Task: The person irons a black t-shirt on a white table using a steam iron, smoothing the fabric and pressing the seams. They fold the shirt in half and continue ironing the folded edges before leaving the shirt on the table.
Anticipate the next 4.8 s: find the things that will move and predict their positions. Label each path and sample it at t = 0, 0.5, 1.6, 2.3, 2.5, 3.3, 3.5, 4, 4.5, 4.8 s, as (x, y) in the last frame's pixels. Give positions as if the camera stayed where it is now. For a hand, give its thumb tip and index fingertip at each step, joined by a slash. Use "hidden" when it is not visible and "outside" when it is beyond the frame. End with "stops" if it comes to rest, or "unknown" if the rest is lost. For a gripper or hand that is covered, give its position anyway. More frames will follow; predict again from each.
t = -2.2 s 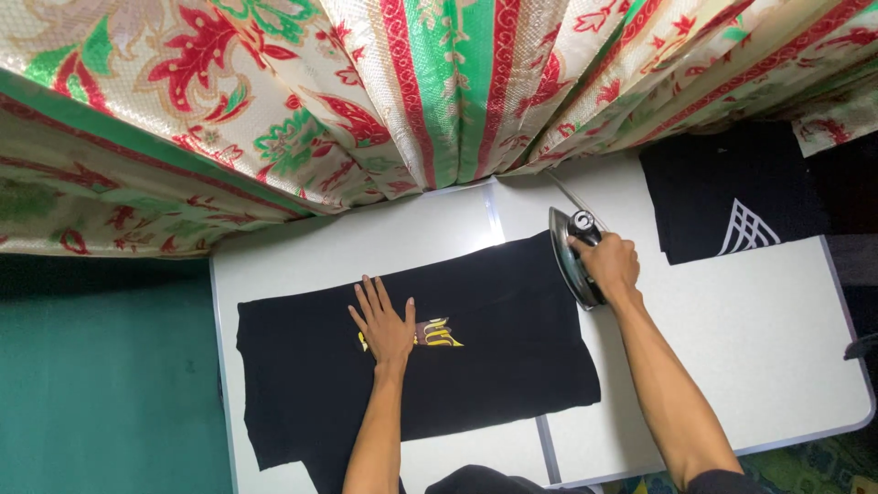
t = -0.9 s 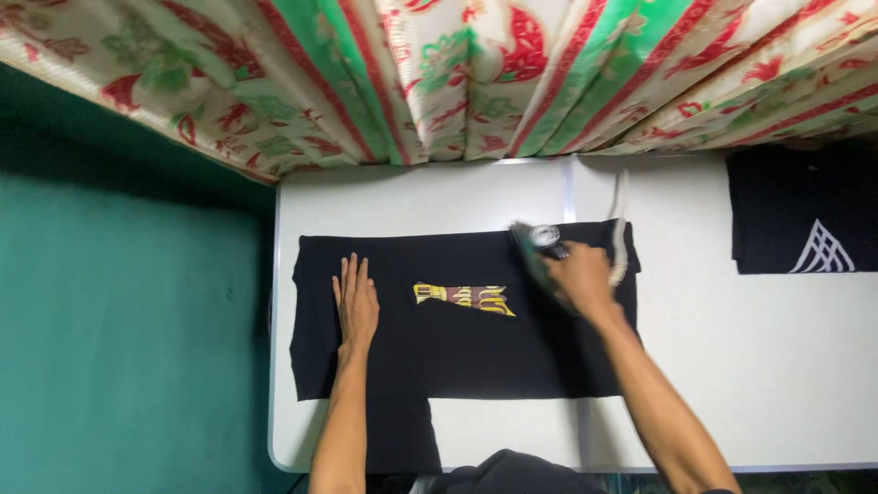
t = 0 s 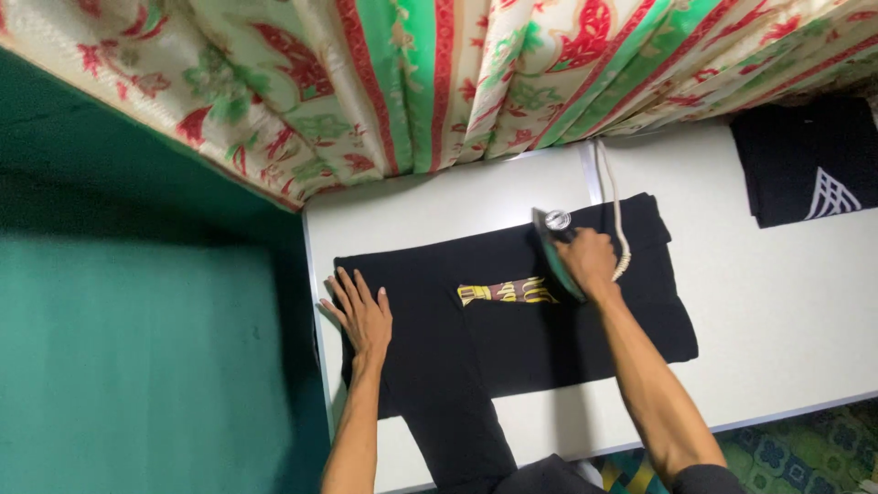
corded clothes iron: (560, 252) (558, 252) (651, 217) (691, 210) (621, 222) (367, 283) (361, 284) (441, 273) (451, 281) (419, 346)
left hand: (381, 291)/(357, 271) (406, 274)/(385, 250) (587, 246)/(583, 216) (610, 253)/(588, 224) (483, 279)/(485, 259) (323, 271)/(323, 271) (327, 270)/(324, 267) (330, 273)/(327, 272) (337, 344)/(335, 325) (364, 413)/(355, 392)
right hand: (555, 245)/(570, 241) (556, 248)/(569, 242) (647, 219)/(656, 220) (685, 205)/(698, 210) (622, 224)/(633, 217) (369, 295)/(386, 280) (369, 289)/(380, 282) (442, 277)/(459, 265) (455, 298)/(466, 279) (425, 371)/(443, 348)

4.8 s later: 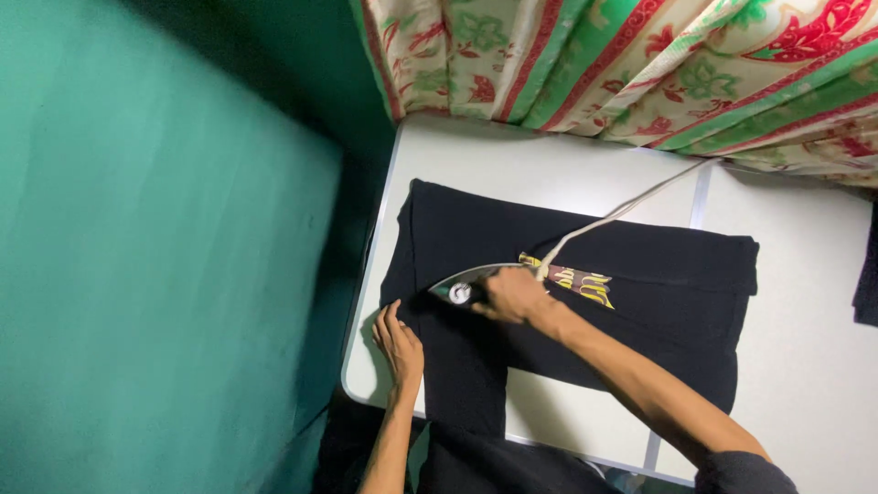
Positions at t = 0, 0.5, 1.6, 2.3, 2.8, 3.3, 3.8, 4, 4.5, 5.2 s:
corded clothes iron: (476, 287) (464, 295) (453, 248) (454, 217) (474, 218) (572, 247) (593, 251) (646, 267) (594, 253) (756, 278)
left hand: (397, 324)/(399, 301) (430, 337)/(399, 319) (449, 333)/(430, 300) (452, 329)/(433, 299) (432, 223)/(430, 193) (433, 211)/(435, 190) (450, 210)/(445, 177) (452, 209)/(451, 177) (529, 246)/(533, 213) (543, 226)/(546, 211)
right hand: (474, 312)/(496, 299) (478, 294)/(486, 300) (472, 248)/(478, 243) (465, 216)/(472, 214) (487, 217)/(494, 213) (570, 245)/(586, 240) (593, 250)/(611, 247) (649, 258)/(663, 263) (596, 258)/(609, 251) (744, 275)/(754, 279)

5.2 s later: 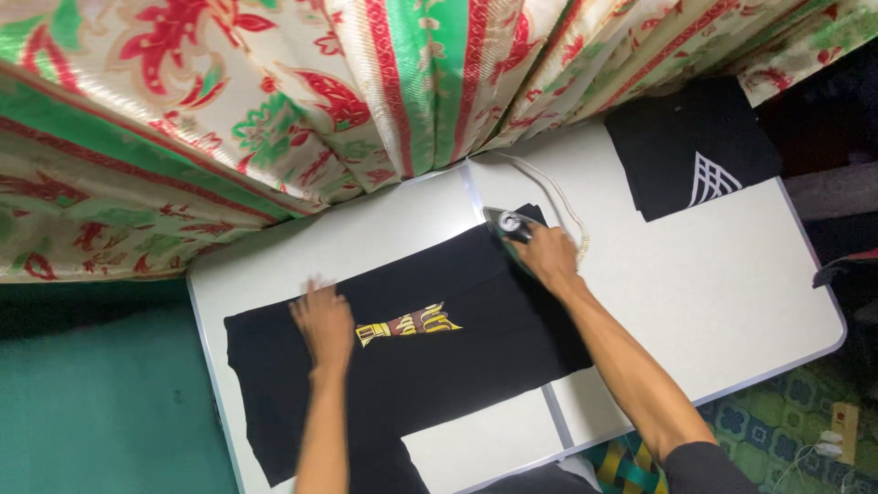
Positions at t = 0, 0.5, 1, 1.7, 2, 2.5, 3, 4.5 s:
corded clothes iron: (516, 240) (555, 239) (528, 237) (546, 233) (564, 228) (359, 317) (264, 356) (322, 409)
left hand: (337, 297)/(333, 281) (490, 280)/(459, 249) (511, 266)/(485, 236) (520, 266)/(482, 233) (499, 263)/(475, 237) (260, 380)/(259, 357) (222, 371)/(211, 347) (274, 449)/(232, 430)
right hand: (502, 246)/(519, 239) (549, 234)/(568, 233) (519, 243)/(532, 234) (538, 231)/(556, 231) (559, 220)/(577, 221) (355, 321)/(371, 305) (259, 364)/(279, 341) (325, 435)/(345, 405)

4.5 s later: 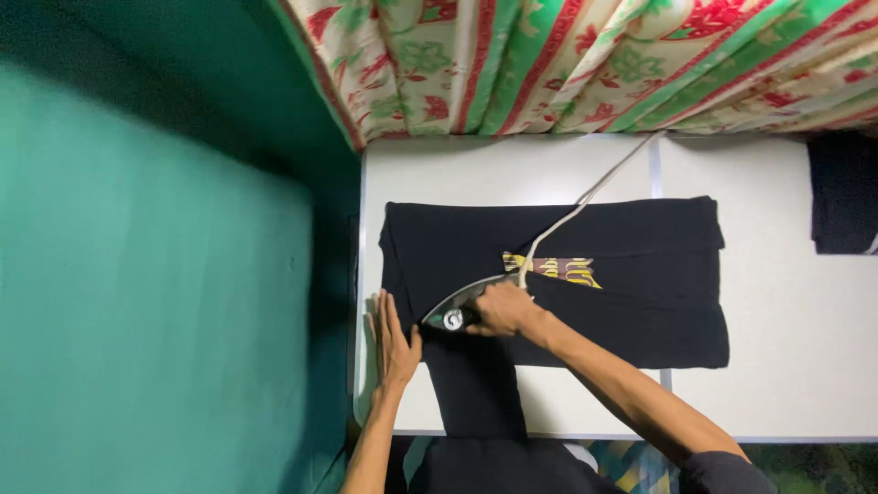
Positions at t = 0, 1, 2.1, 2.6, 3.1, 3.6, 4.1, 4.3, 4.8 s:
corded clothes iron: (468, 307) (436, 255) (636, 235) (698, 231) (787, 205) (833, 207) (823, 240) stops
left hand: (413, 327)/(390, 294) (429, 335)/(419, 296) (441, 232)/(419, 204) (454, 214)/(438, 187) (491, 223)/(477, 197) (632, 253)/(626, 229) (672, 248)/(670, 223) (672, 247)/(669, 223) (677, 238)/(677, 212)
right hand: (470, 330)/(487, 312) (446, 252)/(455, 253) (638, 225)/(650, 231) (710, 216)/(720, 225) (801, 191)/(810, 208) (842, 208)/(844, 237) (833, 245)/(825, 260) (841, 244)/(828, 258) (776, 273)/(779, 261)

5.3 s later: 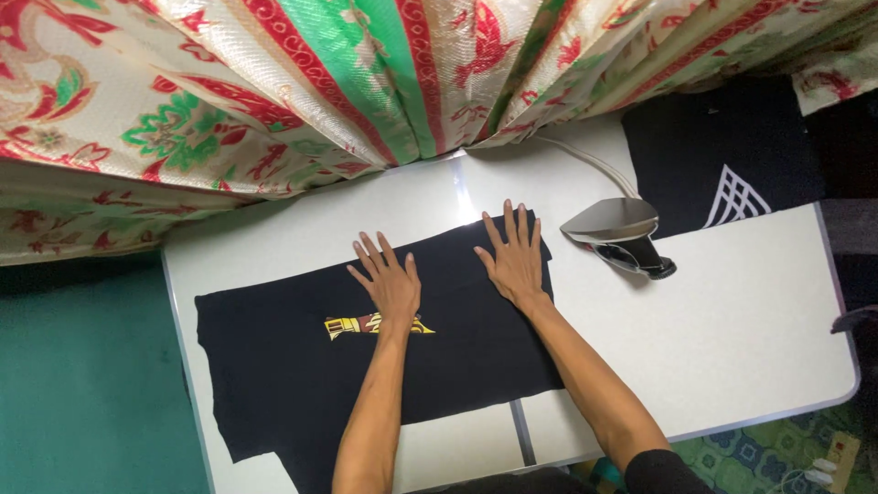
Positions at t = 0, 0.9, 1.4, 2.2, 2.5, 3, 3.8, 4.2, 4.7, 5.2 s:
left hand: (411, 257)/(380, 234) (410, 273)/(398, 240) (199, 311)/(163, 295) (252, 352)/(235, 320) (250, 351)/(226, 321) (265, 380)/(254, 352) (262, 430)/(226, 408) (250, 436)/(216, 416) (253, 408)/(222, 389) (219, 320)/(213, 299)
right hand: (476, 246)/(484, 212) (405, 265)/(407, 235) (413, 246)/(440, 218) (259, 336)/(258, 300) (259, 345)/(251, 313) (266, 372)/(259, 342) (342, 397)/(345, 362) (450, 370)/(463, 338) (451, 335)/(473, 303) (274, 313)/(269, 279)

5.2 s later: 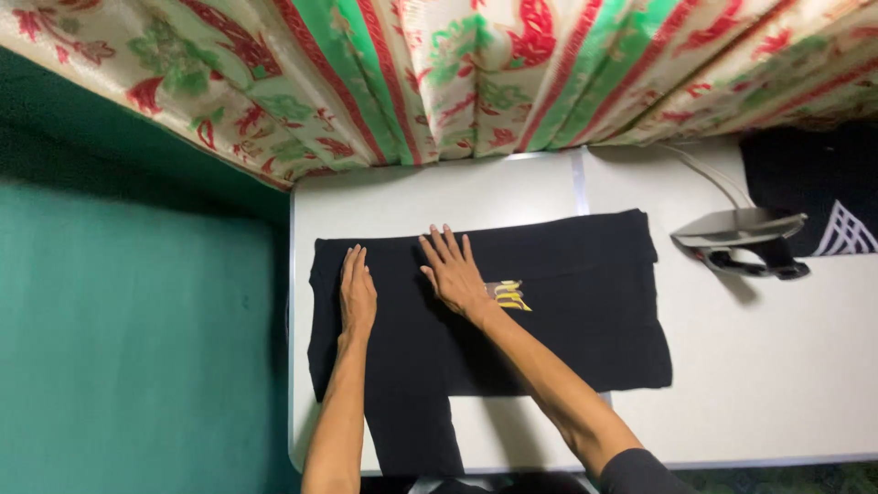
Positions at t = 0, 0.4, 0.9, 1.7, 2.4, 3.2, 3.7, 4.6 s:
left hand: (365, 266)/(363, 246) (345, 248)/(328, 227) (358, 247)/(334, 225) (481, 273)/(478, 238) (377, 388)/(369, 379) (401, 395)/(401, 374) (371, 341)/(373, 321) (383, 278)/(377, 277)
right hand: (419, 268)/(419, 237) (375, 254)/(368, 234) (580, 221)/(602, 194) (524, 258)/(533, 228) (492, 346)/(488, 335) (471, 387)/(477, 380) (472, 402)/(487, 391) (594, 299)/(587, 292)

